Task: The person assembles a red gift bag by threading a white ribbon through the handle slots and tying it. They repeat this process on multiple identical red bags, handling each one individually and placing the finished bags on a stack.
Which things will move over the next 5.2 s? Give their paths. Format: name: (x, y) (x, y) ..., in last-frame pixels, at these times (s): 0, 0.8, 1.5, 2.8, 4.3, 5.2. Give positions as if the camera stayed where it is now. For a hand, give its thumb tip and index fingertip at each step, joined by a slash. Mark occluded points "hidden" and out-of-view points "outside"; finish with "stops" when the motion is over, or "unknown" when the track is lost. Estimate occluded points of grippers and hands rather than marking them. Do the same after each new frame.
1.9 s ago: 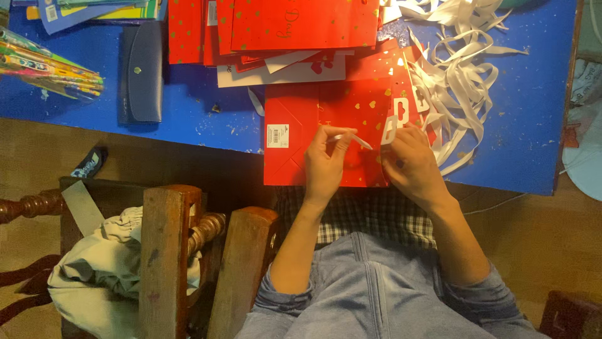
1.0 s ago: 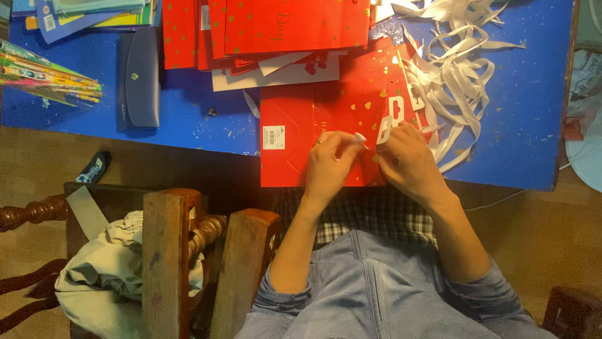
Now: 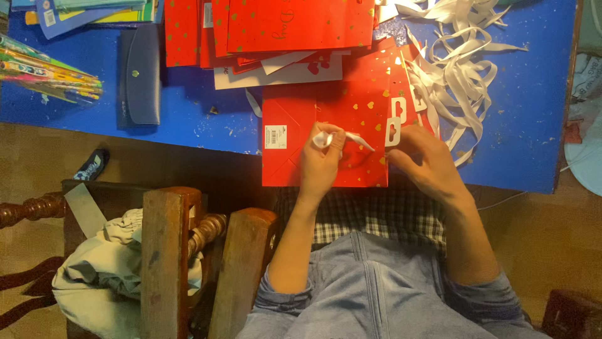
red gift bag with gold hearts: (325, 134) (338, 133) (336, 133) (332, 133) (329, 138) (328, 142)
white ribbon: (337, 138) (309, 140) (308, 133) (318, 140) (347, 172) (341, 181)
left hand: (342, 132)/(342, 135) (289, 131)/(275, 121) (283, 111)/(275, 97) (304, 99)/(299, 92) (374, 118)/(369, 124) (373, 120)/(365, 130)
right hand: (390, 155)/(389, 138) (403, 136)/(405, 127) (400, 137)/(404, 131) (395, 139)/(397, 134) (393, 144)/(394, 134) (406, 118)/(390, 112)

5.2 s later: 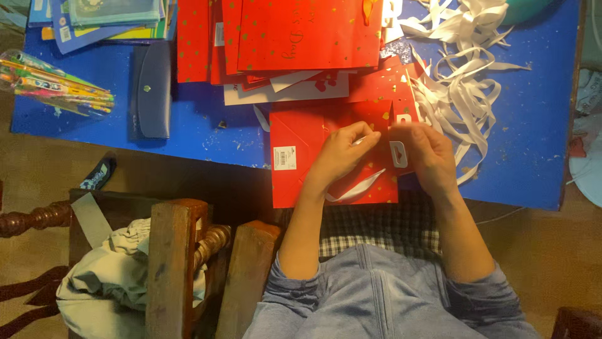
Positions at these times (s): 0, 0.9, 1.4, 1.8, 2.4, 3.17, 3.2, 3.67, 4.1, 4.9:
white ribbon: (346, 194) (352, 195) (350, 189) (353, 184) (359, 175) (390, 126) (390, 128) (379, 141) (378, 144) (388, 145)
left hand: (378, 134)/(370, 144) (381, 126)/(368, 139) (379, 125)/(371, 139) (376, 123)/(370, 137) (375, 124)/(367, 138) (376, 124)/(366, 140) (375, 125)/(366, 141) (378, 140)/(376, 140) (375, 136)/(373, 118) (400, 155)/(384, 122)
right hand: (411, 132)/(395, 126) (390, 132)/(389, 128) (385, 132)/(384, 127) (384, 136)/(382, 126) (382, 137)/(382, 126) (402, 128)/(405, 117) (402, 130)/(406, 117) (385, 136)/(387, 126) (381, 139)/(388, 128) (408, 124)/(409, 121)

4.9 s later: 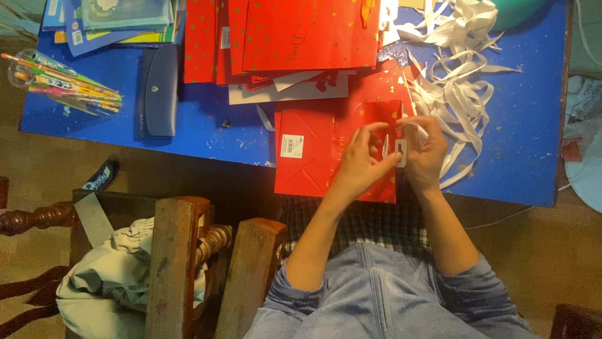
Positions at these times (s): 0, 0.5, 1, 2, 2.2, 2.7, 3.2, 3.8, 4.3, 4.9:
red gift bag with gold hearts: (337, 152) (338, 151) (337, 151) (344, 158) (341, 133) (322, 18) stops
white ribbon: (387, 146) (405, 131) (378, 159) (395, 156) (397, 130) hidden hidden hidden hidden hidden
red gift bag with gold hearts: (374, 89) (374, 89) (374, 89) (374, 89) (374, 89) (374, 89) (340, 134) (330, 142) (324, 139) (324, 138)
white ribbon: hidden hidden hidden hidden hidden hidden hidden (412, 66) (391, 122) (378, 147)
left hand: (398, 156)/(383, 124) (387, 162)/(382, 136) (375, 172)/(377, 145) (382, 171)/(383, 139) (388, 184)/(401, 168) (380, 171)/(392, 159) (412, 152)/(399, 116) (388, 155)/(373, 116) (360, 148)/(359, 129) (362, 151)/(363, 138)
right hand: (405, 125)/(406, 123) (463, 124)/(456, 113) (380, 165)/(373, 166) (406, 170)/(414, 131) (410, 147)/(414, 110) (382, 80)/(398, 48) (423, 118)/(425, 100) (409, 67)/(421, 59) (400, 128)/(394, 116) (378, 151)/(378, 144)

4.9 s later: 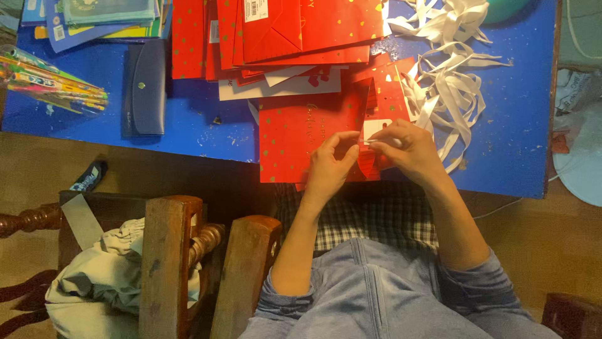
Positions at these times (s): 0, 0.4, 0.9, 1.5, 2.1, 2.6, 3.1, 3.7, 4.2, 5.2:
red gift bag with gold hearts: (317, 135) (317, 134) (316, 133) (318, 134) (319, 134) (320, 136) (319, 135) (320, 136) (320, 135) (332, 134)
white ribbon: (372, 142) (364, 146) (364, 144) (363, 150) (353, 146) (346, 143) (335, 142) (331, 132) (326, 136) (332, 142)
left hand: (356, 147)/(356, 134) (357, 148)/(356, 133) (360, 145)/(361, 137) (358, 148)/(357, 145) (351, 145)/(347, 134) (340, 139)/(342, 140) (331, 137)/(334, 136) (346, 139)/(350, 139) (346, 139)/(349, 141) (304, 136)/(310, 131)
right hand: (372, 146)/(371, 139) (370, 148)/(372, 144) (371, 149)/(374, 145) (372, 155)/(373, 148) (370, 156)/(373, 150) (373, 156)/(376, 150) (373, 156)/(372, 148) (374, 155)/(374, 145) (376, 151)/(374, 144) (385, 142)/(392, 116)

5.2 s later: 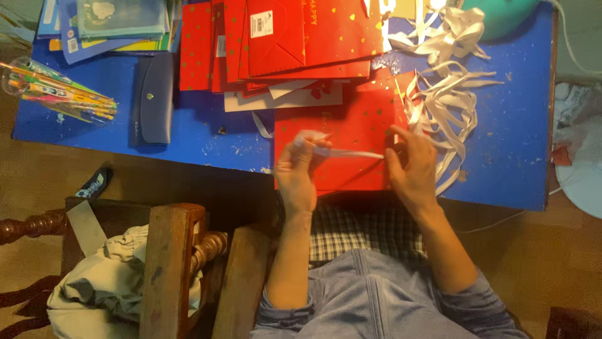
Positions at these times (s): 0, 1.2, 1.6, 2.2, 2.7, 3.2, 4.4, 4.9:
red gift bag with gold hearts: (334, 144) (336, 154) (334, 162) (336, 162) (337, 162) (337, 162) (338, 162) (327, 169)
white ribbon: (334, 153) (375, 164) (369, 166) (378, 141) (390, 134) (393, 135) (384, 141) (367, 155)
left hand: (306, 145)/(312, 141) (376, 143)/(374, 139) (371, 140)/(364, 139) (378, 142)/(366, 143) (377, 142)/(368, 143) (379, 143)/(368, 141) (378, 141)/(368, 147) (370, 149)/(360, 160)
right hand: (386, 152)/(393, 127) (386, 156)/(391, 127) (390, 147)/(380, 134) (392, 139)/(392, 134) (397, 132)/(400, 128) (402, 133)/(405, 124) (398, 136)/(402, 131) (382, 165)/(370, 169)

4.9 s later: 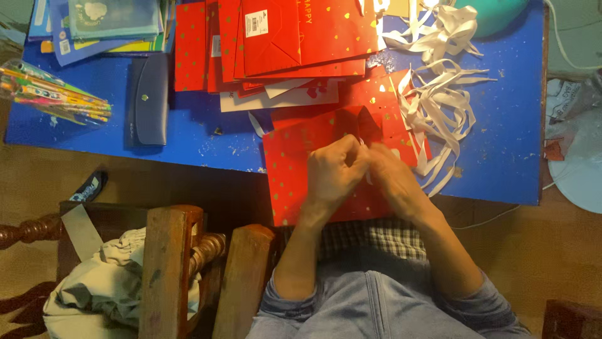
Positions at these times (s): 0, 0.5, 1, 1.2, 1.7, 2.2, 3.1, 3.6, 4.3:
white ribbon: (364, 153) (352, 161) hidden hidden hidden hidden hidden hidden hidden
white ribbon: hidden hidden hidden hidden hidden hidden (384, 153) (415, 168) (411, 171)
left hand: (367, 147)/(357, 158) (347, 143)/(339, 160) (368, 151)/(358, 161) (375, 155)/(367, 161) (360, 198)/(355, 197) (398, 186)/(366, 143) (377, 154)/(382, 147) (398, 173)/(396, 163) (376, 182)/(366, 144)
right hand: (379, 163)/(367, 167) (410, 161)/(403, 147) (379, 186)/(394, 137) (386, 176)/(379, 162) (390, 180)/(377, 157) (408, 145)/(399, 128) (394, 168)/(393, 163) (425, 150)/(421, 147) (405, 159)/(403, 154)

